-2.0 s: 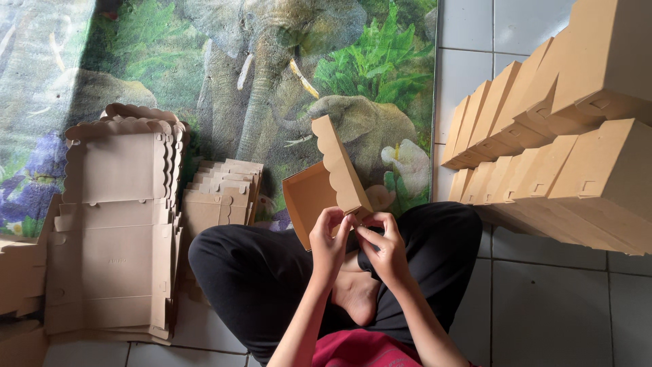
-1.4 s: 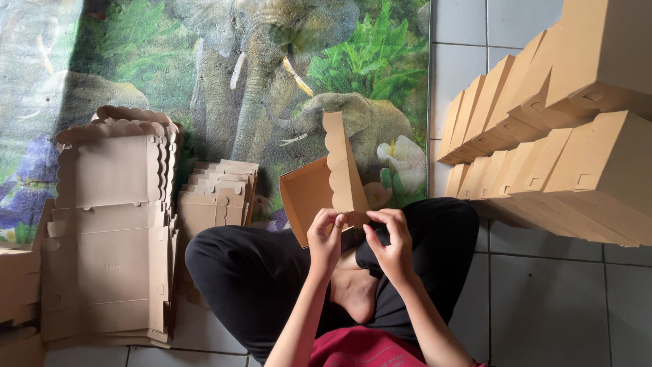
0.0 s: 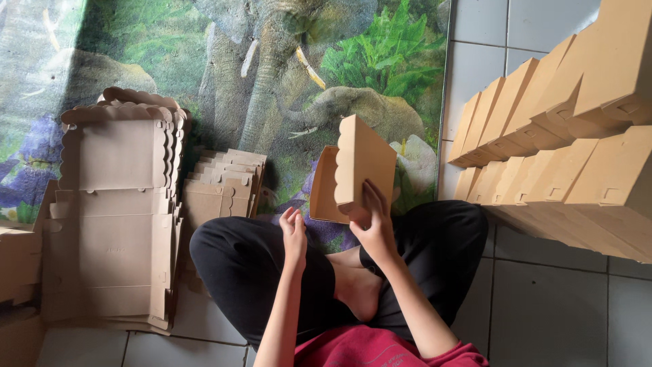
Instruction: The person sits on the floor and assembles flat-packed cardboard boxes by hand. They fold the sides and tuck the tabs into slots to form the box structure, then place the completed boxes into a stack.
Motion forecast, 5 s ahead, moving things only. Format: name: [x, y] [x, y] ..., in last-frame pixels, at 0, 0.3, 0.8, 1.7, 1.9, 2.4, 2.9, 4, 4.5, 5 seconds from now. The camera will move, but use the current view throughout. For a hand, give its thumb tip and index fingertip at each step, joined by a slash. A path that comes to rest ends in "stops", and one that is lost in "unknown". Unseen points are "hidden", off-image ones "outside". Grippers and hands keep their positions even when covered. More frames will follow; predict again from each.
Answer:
folded brown cardboard box: [354, 173] [354, 175] [362, 181] [375, 169] [379, 166] [376, 165] [378, 165] [339, 172] [345, 153] [338, 151]
left hand: [299, 216]/[291, 209] [317, 202]/[312, 190] [334, 222]/[327, 191] [363, 208]/[357, 175] [365, 207]/[352, 171] [357, 210]/[349, 170] [377, 214]/[351, 170] [312, 209]/[300, 202] [319, 181]/[301, 166] [307, 178]/[296, 153]
right hand: [355, 218]/[364, 185] [359, 223]/[374, 186] [357, 231]/[358, 189] [375, 226]/[385, 184] [374, 222]/[390, 182] [369, 223]/[383, 185] [374, 213]/[383, 190] [349, 226]/[349, 198] [386, 184]/[382, 169] [373, 185]/[383, 166]

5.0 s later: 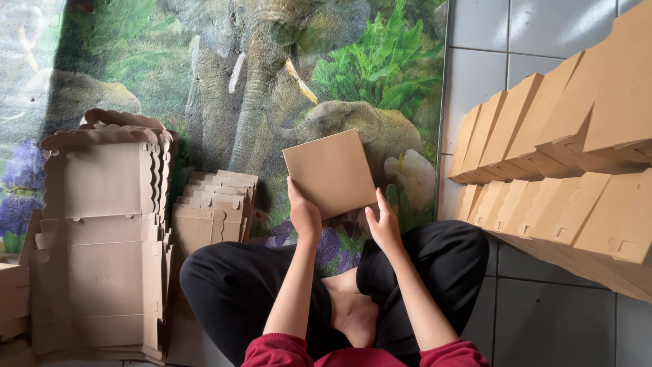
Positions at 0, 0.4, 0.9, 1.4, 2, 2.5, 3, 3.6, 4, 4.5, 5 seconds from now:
folded brown cardboard box: [330, 174] [329, 175] [329, 175] [336, 192] [327, 174] [330, 173] [353, 175] [353, 175] [354, 188] [344, 189] [359, 183]
left hand: [299, 203]/[286, 178] [300, 204]/[287, 179] [300, 202]/[286, 179] [317, 225]/[293, 209] [308, 237]/[309, 225] [289, 189]/[285, 180] [335, 223]/[345, 226] [323, 224]/[327, 221] [336, 225]/[330, 219] [348, 232]/[335, 223] [331, 229]/[338, 218]
right hand: [368, 209]/[378, 189] [354, 163]/[365, 154] [360, 171]/[365, 166] [343, 230]/[363, 219] [356, 222]/[364, 215] [357, 225]/[360, 218] [352, 222]/[360, 217] [352, 210]/[359, 213] [361, 223]/[368, 220] [345, 230]/[371, 220] [382, 211]/[409, 200]

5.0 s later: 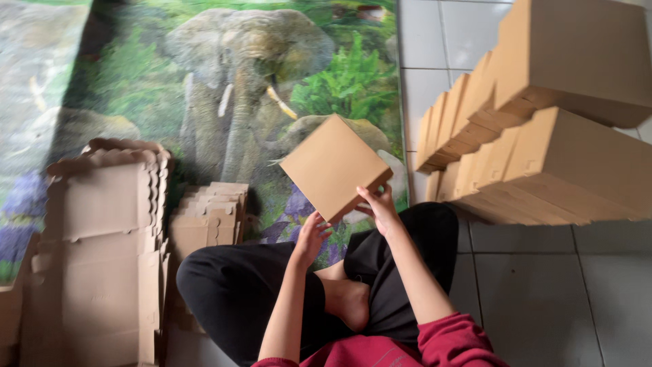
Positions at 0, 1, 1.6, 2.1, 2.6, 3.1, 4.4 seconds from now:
folded brown cardboard box: [335, 168] outside [548, 50] stops
flat scalloped cardboard box blank: [203, 230] [203, 230] [203, 230] [203, 230] [203, 230] [204, 232] [211, 155]
left hand: [316, 215]/[322, 208] [325, 225]/[326, 220] [321, 225]/[323, 220] [328, 239]/[325, 229] [218, 206]/[214, 205] [207, 247]/[184, 228] [193, 150]/[187, 148]
right hand: [356, 185]/[380, 181] outside outside [339, 241]/[347, 245] [333, 251]/[345, 251] [329, 247]/[342, 250] [316, 232]/[325, 244]

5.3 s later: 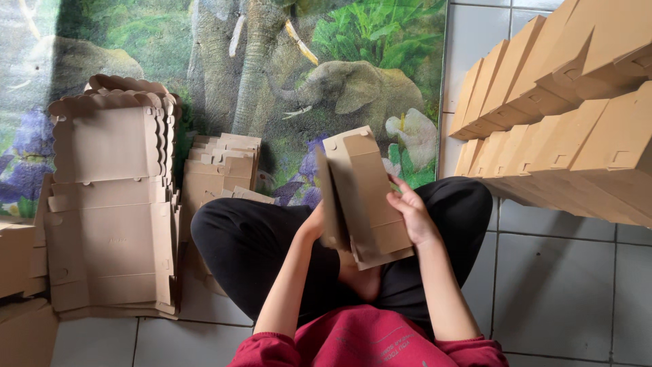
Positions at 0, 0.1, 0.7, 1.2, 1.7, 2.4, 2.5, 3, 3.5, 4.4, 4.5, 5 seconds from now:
flat scalloped cardboard box blank: [364, 197] [350, 192] [366, 184] [380, 187] [282, 86] [336, 160] [337, 162] [335, 157] [335, 158] [342, 154] stops
left hand: [339, 187]/[331, 168] [337, 190]/[331, 172] [334, 184]/[332, 166] [316, 181]/[317, 181] [222, 135]/[222, 104] [340, 187]/[353, 182] [335, 180]/[344, 161] [338, 214]/[341, 195] [335, 227]/[346, 197] [344, 218]/[348, 192] stops
right hand: [388, 194]/[389, 175] [382, 193]/[384, 174] [379, 198]/[400, 164] [435, 223]/[444, 176] [435, 179]/[439, 159] [370, 206]/[358, 203] [362, 208]/[348, 187] [356, 204]/[346, 182] [366, 187]/[377, 164] [363, 206]/[361, 178] [362, 206]/[361, 177] [364, 197]/[361, 166]

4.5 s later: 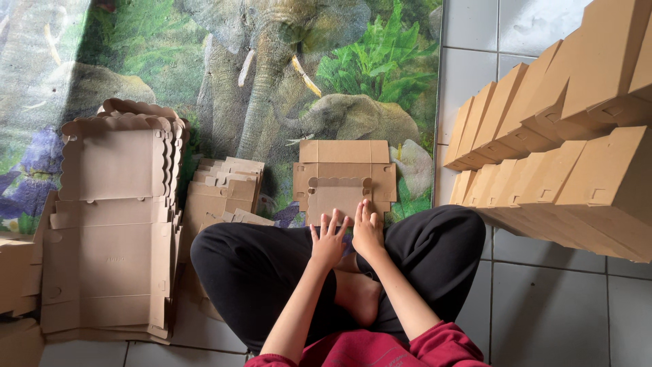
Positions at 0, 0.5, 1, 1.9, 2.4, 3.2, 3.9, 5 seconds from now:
left hand: [345, 245]/[348, 219] [345, 245]/[348, 218] [346, 244]/[348, 217] [336, 231]/[332, 209] [321, 224]/[311, 208] [330, 240]/[329, 224] [321, 235]/[324, 231] [326, 241]/[320, 209]
right hand: [362, 234]/[361, 205] [364, 225]/[362, 195] [364, 214]/[363, 184] [367, 241]/[358, 213] [365, 241]/[358, 214] [338, 232]/[316, 215] [337, 221]/[316, 197] [337, 212]/[319, 187]

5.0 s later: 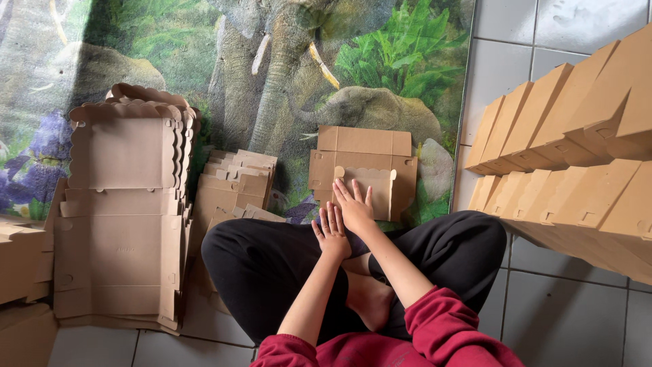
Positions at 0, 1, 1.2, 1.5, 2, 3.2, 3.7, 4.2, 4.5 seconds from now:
left hand: [339, 242]/[335, 209] [352, 231]/[356, 207] [350, 229]/[345, 204] [352, 230]/[356, 206] [347, 226]/[355, 205] [338, 210]/[348, 180] [337, 211]/[344, 186] [337, 223]/[342, 191] [341, 220]/[342, 191]
right hand: [353, 213]/[335, 186] [380, 220]/[380, 195] [390, 211]/[397, 196] [379, 203]/[380, 184] [373, 201]/[362, 180] [369, 217]/[357, 181] [383, 213]/[383, 178] [379, 206]/[385, 178] [356, 205]/[345, 179]

